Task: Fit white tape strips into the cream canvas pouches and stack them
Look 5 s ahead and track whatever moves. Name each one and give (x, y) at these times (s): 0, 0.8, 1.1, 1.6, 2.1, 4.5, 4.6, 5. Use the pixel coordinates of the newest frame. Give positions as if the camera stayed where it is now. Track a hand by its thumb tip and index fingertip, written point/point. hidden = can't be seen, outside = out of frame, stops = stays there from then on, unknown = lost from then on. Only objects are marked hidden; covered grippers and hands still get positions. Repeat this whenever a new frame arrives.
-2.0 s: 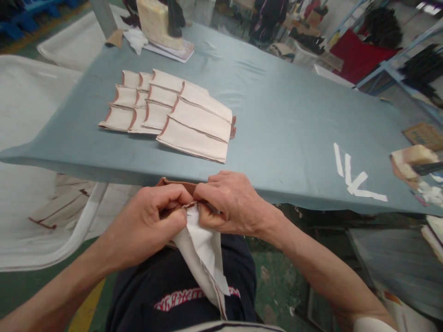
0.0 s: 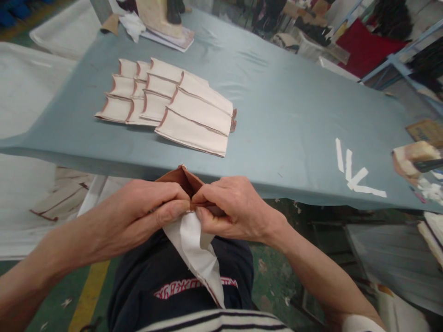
cream canvas pouch with brown lining: (192, 238) (191, 239) (194, 237) (200, 240) (200, 236) (184, 226) (183, 221) (195, 217)
left hand: (185, 202)/(180, 219) (194, 206)/(167, 228) (198, 201)/(167, 227) (197, 216)/(169, 235) (196, 210)/(169, 229) (280, 270)/(256, 273) (266, 253)/(251, 259) (253, 247)/(255, 258)
right hand: (202, 206)/(196, 211) (194, 209)/(198, 217) (190, 218)/(206, 220) (200, 212)/(214, 220) (177, 214)/(209, 214) unknown

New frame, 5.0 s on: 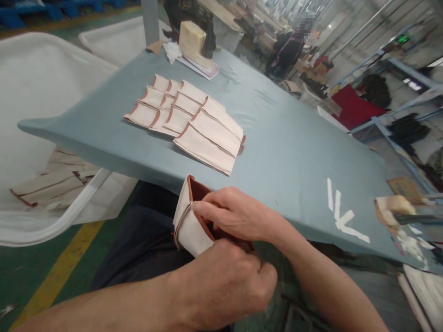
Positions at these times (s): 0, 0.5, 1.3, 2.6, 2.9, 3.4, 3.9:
cream canvas pouch with brown lining: (201, 229) (218, 225) (237, 244) (214, 236) (212, 236) (211, 234) (218, 237)
left hand: (251, 270)/(252, 281) (251, 245)/(236, 258) unknown
right hand: (190, 208)/(212, 229) (226, 209)/(238, 244) (260, 207)/(266, 226) (203, 228)/(217, 224) (204, 221)/(213, 222) (211, 209)/(221, 219) (212, 223)/(230, 224)

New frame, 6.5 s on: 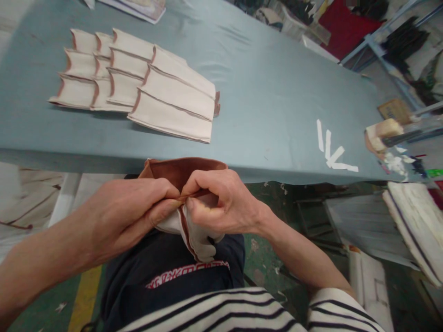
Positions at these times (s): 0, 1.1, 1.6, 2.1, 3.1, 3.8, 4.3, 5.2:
cream canvas pouch with brown lining: (188, 212) (193, 216) (189, 220) (186, 222) (172, 220) (171, 218) (161, 225) (164, 226)
left hand: (174, 196)/(169, 213) (177, 199)/(174, 213) (164, 168)/(159, 206) (184, 197)/(178, 210) (171, 191)/(173, 202) (158, 187)/(172, 194) (157, 185)/(152, 203) (157, 187)/(151, 201)
right hand: (193, 202)/(189, 208) (181, 202)/(200, 206) (221, 187)/(229, 201) (209, 175)/(209, 183) (164, 195)/(185, 193) (165, 192)/(184, 191) (136, 197)/(184, 193) (175, 182)/(179, 192)

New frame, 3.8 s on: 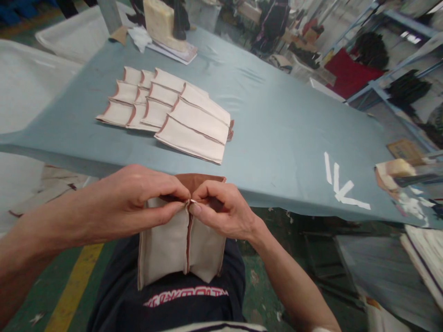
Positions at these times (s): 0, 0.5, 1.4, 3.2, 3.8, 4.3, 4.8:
cream canvas pouch with brown lining: (184, 234) (177, 240) (178, 242) (179, 245) (179, 244) (189, 246) (185, 257)
left hand: (177, 203)/(186, 211) (178, 202)/(169, 218) (177, 203)/(170, 216) (172, 214)/(182, 212) (178, 213)/(168, 220) (184, 222)/(165, 247) (206, 214)/(176, 231)
right hand: (183, 208)/(198, 210) (162, 211)/(199, 212) (193, 201)/(195, 211) (192, 220)/(202, 225) (196, 218)/(202, 224) (195, 228)/(210, 242) (197, 222)/(209, 218)

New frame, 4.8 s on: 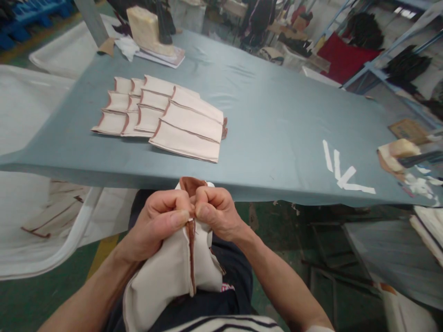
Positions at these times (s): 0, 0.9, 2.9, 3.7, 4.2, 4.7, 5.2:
cream canvas pouch with brown lining: (180, 255) (181, 247) (179, 236) (182, 235) (177, 231) (173, 235) (170, 240)
left hand: (195, 211)/(172, 231) (192, 207)/(165, 209) (168, 185)/(168, 205) (168, 189)/(157, 205) (153, 197)/(164, 207) unknown
right hand: (186, 219)/(205, 216) (180, 230)/(216, 223) (146, 211)/(189, 194) (169, 202)/(184, 197) (174, 203)/(189, 206) (164, 197)/(187, 211) (182, 203)/(186, 210)

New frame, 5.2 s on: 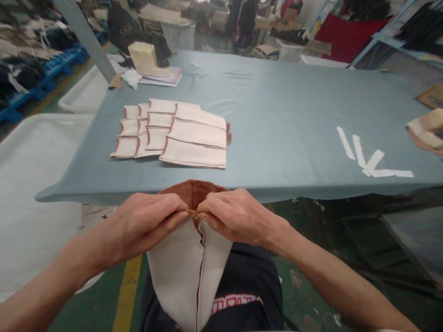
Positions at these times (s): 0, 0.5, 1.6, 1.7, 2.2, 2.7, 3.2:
cream canvas pouch with brown lining: (190, 253) (196, 254) (197, 251) (195, 251) (195, 244) (185, 251) (185, 247)
left hand: (184, 213)/(179, 226) (194, 215)/(183, 229) (201, 221)/(184, 241) (204, 221)/(186, 241) (191, 220)/(187, 233) (193, 217)/(183, 232) (171, 175)/(182, 211)
right hand: (196, 214)/(201, 221) (204, 212)/(205, 225) (176, 243)/(224, 233) (175, 243)/(224, 233) (202, 214)/(210, 232) (171, 232)/(218, 226) (213, 204)/(229, 219)

